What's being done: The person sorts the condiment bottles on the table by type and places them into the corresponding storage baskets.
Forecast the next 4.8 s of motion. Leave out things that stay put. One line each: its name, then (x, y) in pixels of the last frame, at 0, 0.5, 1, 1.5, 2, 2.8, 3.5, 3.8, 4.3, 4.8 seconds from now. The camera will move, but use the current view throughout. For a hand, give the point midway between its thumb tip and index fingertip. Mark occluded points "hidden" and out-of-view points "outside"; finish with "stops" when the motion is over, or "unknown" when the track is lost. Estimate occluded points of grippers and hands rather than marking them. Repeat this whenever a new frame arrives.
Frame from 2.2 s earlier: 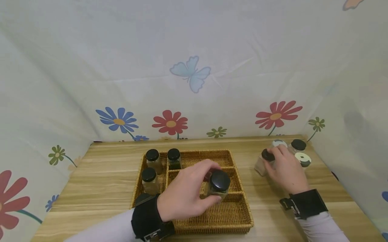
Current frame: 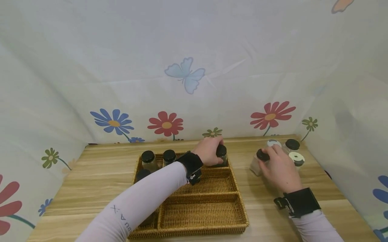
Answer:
black-lidded jar of pale pinkish powder: (259, 162) (259, 162) (256, 163) (255, 163) (254, 163) (245, 176) (235, 194) (231, 201) (224, 212) (214, 221)
left hand: (226, 152) (225, 152) (225, 152) (225, 152) (225, 152) (224, 148) (220, 161) (220, 179) (221, 204) (220, 209)
right hand: (262, 155) (262, 155) (259, 155) (258, 155) (257, 154) (248, 166) (236, 184) (231, 192) (222, 203) (214, 213)

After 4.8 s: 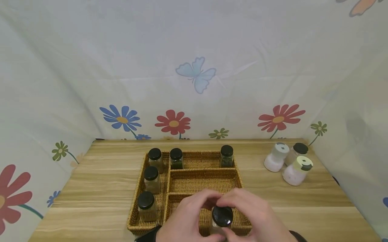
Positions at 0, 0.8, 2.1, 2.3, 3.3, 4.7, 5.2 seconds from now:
black-lidded jar of pale pinkish powder: (221, 221) (217, 221) (215, 219) (215, 219) (215, 217) (201, 200) (192, 183)
left hand: (228, 210) (221, 209) (220, 210) (220, 210) (220, 209) (210, 197) (200, 179)
right hand: (222, 214) (215, 216) (247, 185) (266, 165) (296, 141) (294, 145) (295, 146)

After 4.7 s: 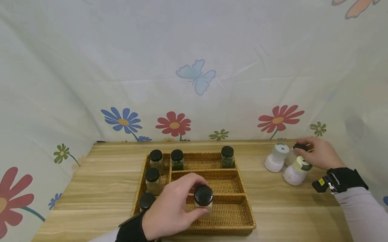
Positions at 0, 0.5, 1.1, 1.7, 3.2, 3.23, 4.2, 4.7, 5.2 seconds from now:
black-lidded jar of pale pinkish powder: (203, 200) (194, 184) (184, 175) (180, 179) stops
black-lidded jar of white powder: (297, 152) (297, 152) (298, 152) (297, 152) (297, 153) (297, 153) (297, 152) (306, 152) (324, 149)
left hand: (212, 197) (202, 180) (191, 172) (186, 173) (184, 175) (184, 175) (189, 184) (190, 195) (192, 198)
right hand: (294, 146) (294, 146) (294, 145) (295, 145) (294, 145) (294, 145) (295, 145) (303, 146) (324, 138)

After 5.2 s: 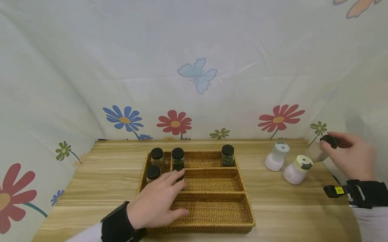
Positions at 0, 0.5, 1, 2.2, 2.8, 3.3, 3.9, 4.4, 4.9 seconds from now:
black-lidded jar of white powder: (324, 148) (318, 157) (290, 180) (246, 203) (229, 220) (224, 227) stops
left hand: (192, 196) (193, 195) (194, 196) (210, 191) (225, 209) (227, 213) (227, 212) (226, 215) (228, 221)
right hand: (324, 138) (323, 140) (289, 171) (243, 195) (226, 215) (220, 223) (220, 224) (223, 225) (243, 195)

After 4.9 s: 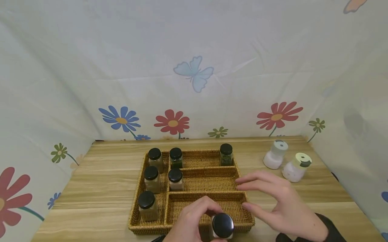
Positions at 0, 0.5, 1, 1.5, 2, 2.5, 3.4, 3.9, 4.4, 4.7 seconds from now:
black-lidded jar of white powder: (222, 228) (222, 228) (221, 227) (221, 226) (220, 223) (218, 208) (229, 170) (230, 174) stops
white shaker with yellow lid: (296, 167) (296, 167) (296, 167) (299, 168) (301, 168) (308, 168) stops
left hand: (227, 222) (227, 221) (227, 221) (227, 220) (228, 218) (227, 205) (234, 168) (235, 169) (237, 173) (237, 172)
right hand: (241, 195) (273, 160) (293, 154) (294, 156) (296, 157) stops

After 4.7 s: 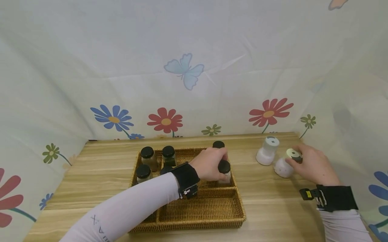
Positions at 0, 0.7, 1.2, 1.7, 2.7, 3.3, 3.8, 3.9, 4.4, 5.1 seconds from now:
white shaker with yellow lid: (287, 163) (287, 163) (287, 164) (287, 163) (287, 164) (286, 165) (283, 166) (282, 167) (274, 174) (254, 192)
left hand: (229, 169) (229, 167) (229, 165) (230, 165) (229, 164) (228, 163) (227, 162) (227, 162) (224, 168) (221, 194)
right hand: (288, 154) (289, 154) (288, 154) (288, 154) (288, 154) (286, 155) (283, 157) (282, 158) (274, 164) (253, 183)

